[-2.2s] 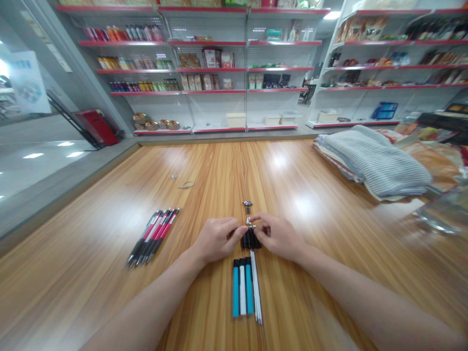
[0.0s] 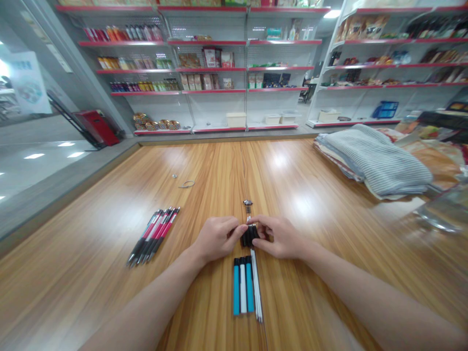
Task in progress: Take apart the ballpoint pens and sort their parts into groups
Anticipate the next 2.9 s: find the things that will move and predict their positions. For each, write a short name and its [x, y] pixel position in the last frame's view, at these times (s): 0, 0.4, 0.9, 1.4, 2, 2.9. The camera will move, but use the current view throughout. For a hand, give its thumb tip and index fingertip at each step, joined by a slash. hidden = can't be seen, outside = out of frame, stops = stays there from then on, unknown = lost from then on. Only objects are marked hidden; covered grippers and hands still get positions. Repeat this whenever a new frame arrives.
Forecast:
white ink refill: [250, 224] [248, 228] [244, 216] [240, 208] [245, 212] [245, 214]
small metal spring: hidden hidden [260, 209] [253, 204] [251, 209] [250, 210]
left hand: [243, 229]/[235, 238] [243, 230]/[236, 238] [237, 220]/[231, 231] [235, 213]/[237, 218] [238, 215]/[244, 209] [239, 217]/[245, 210]
right hand: [258, 243]/[250, 226] [256, 232]/[252, 231] [266, 211]/[263, 217] [260, 204]/[260, 207] [255, 210]/[257, 212] [255, 211]/[253, 212]

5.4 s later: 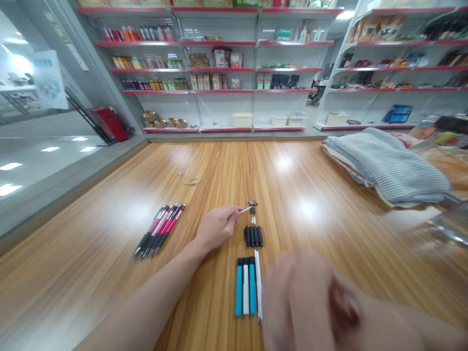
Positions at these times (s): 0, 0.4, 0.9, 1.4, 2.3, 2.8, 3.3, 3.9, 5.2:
white ink refill: [244, 211] [250, 213] [261, 239] [286, 302] [265, 292] [262, 289] stops
left hand: [238, 214]/[243, 213] [241, 219]/[239, 227] [242, 225]/[247, 228] [244, 222]/[247, 218] [243, 222]/[248, 215] [243, 221]/[247, 214] [243, 221]/[247, 214] [242, 222]/[247, 216] [242, 222]/[247, 218]
right hand: [249, 329]/[253, 284] [252, 219]/[248, 214] [255, 230]/[250, 238] [283, 295]/[283, 295] [275, 291]/[290, 296] [276, 277]/[281, 282] [267, 268]/[258, 275] [265, 250]/[259, 254] [264, 247]/[266, 254]

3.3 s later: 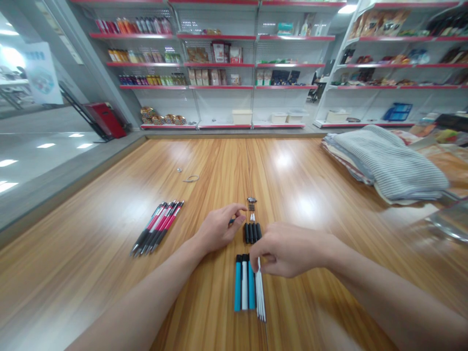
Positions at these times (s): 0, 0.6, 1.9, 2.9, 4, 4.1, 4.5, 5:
turquoise pen barrel: [232, 221] [231, 222] [231, 223] [231, 223] hidden hidden [232, 222] [243, 205]
left hand: [242, 218]/[246, 211] [241, 219]/[246, 213] [242, 219]/[247, 215] [242, 219]/[247, 216] [240, 223]/[250, 220] [241, 226]/[251, 224] [241, 225]/[249, 217] [230, 202]/[234, 200]
right hand: [267, 265]/[257, 272] [265, 247]/[258, 251] [263, 244]/[265, 251] [263, 245]/[264, 250] [271, 231]/[265, 235] [271, 232]/[265, 235] [271, 231]/[265, 235] [258, 224]/[249, 204]

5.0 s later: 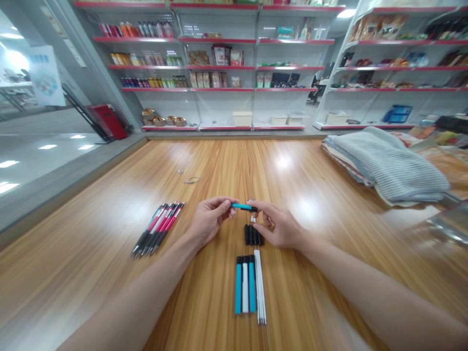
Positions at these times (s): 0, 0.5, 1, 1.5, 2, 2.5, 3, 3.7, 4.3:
turquoise pen barrel: [244, 207] [251, 208] [256, 208] [257, 206] [264, 199] [266, 201] [268, 209] [273, 212] [268, 212]
small white pen plunger: hidden hidden hidden hidden [240, 209] [239, 211] [240, 218] [246, 218] [247, 219]
left hand: [231, 203]/[235, 202] [243, 214]/[246, 210] [246, 218]/[248, 217] [246, 219]/[248, 215] [241, 212]/[240, 214] [239, 214]/[237, 217] [240, 219]/[237, 224] [243, 219]/[242, 221] [243, 221]/[246, 222]
right hand: [259, 225]/[250, 205] [263, 205]/[259, 204] [263, 202]/[261, 205] [263, 203]/[261, 203] [271, 194]/[269, 200] [275, 192]/[273, 202] [275, 194]/[270, 204] [279, 190]/[275, 202] [270, 195]/[270, 206]

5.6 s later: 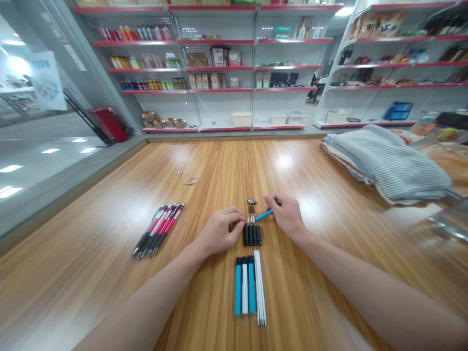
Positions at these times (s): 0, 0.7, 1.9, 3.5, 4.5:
turquoise pen barrel: [267, 214] [266, 213] [248, 214] [213, 274] [233, 281]
left hand: [243, 222]/[248, 226] [246, 222]/[252, 225] [243, 215]/[249, 210] [219, 292]/[216, 261] [232, 292]/[235, 267]
right hand: [267, 195]/[268, 207] [267, 196]/[268, 207] [259, 212]/[255, 211] [292, 217]/[285, 210] [286, 220]/[279, 214]

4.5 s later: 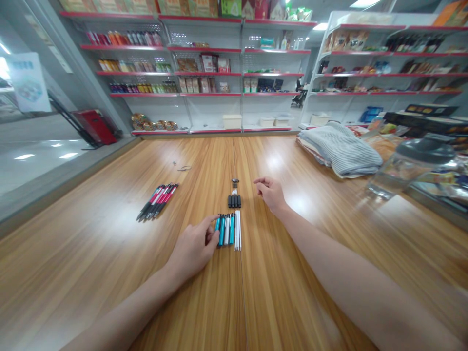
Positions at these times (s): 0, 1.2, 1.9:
left hand: [217, 233]/[220, 219] [217, 235]/[223, 222] [187, 204]/[186, 197]
right hand: [259, 186]/[254, 184] [243, 211]/[240, 212] [247, 202]/[244, 204]

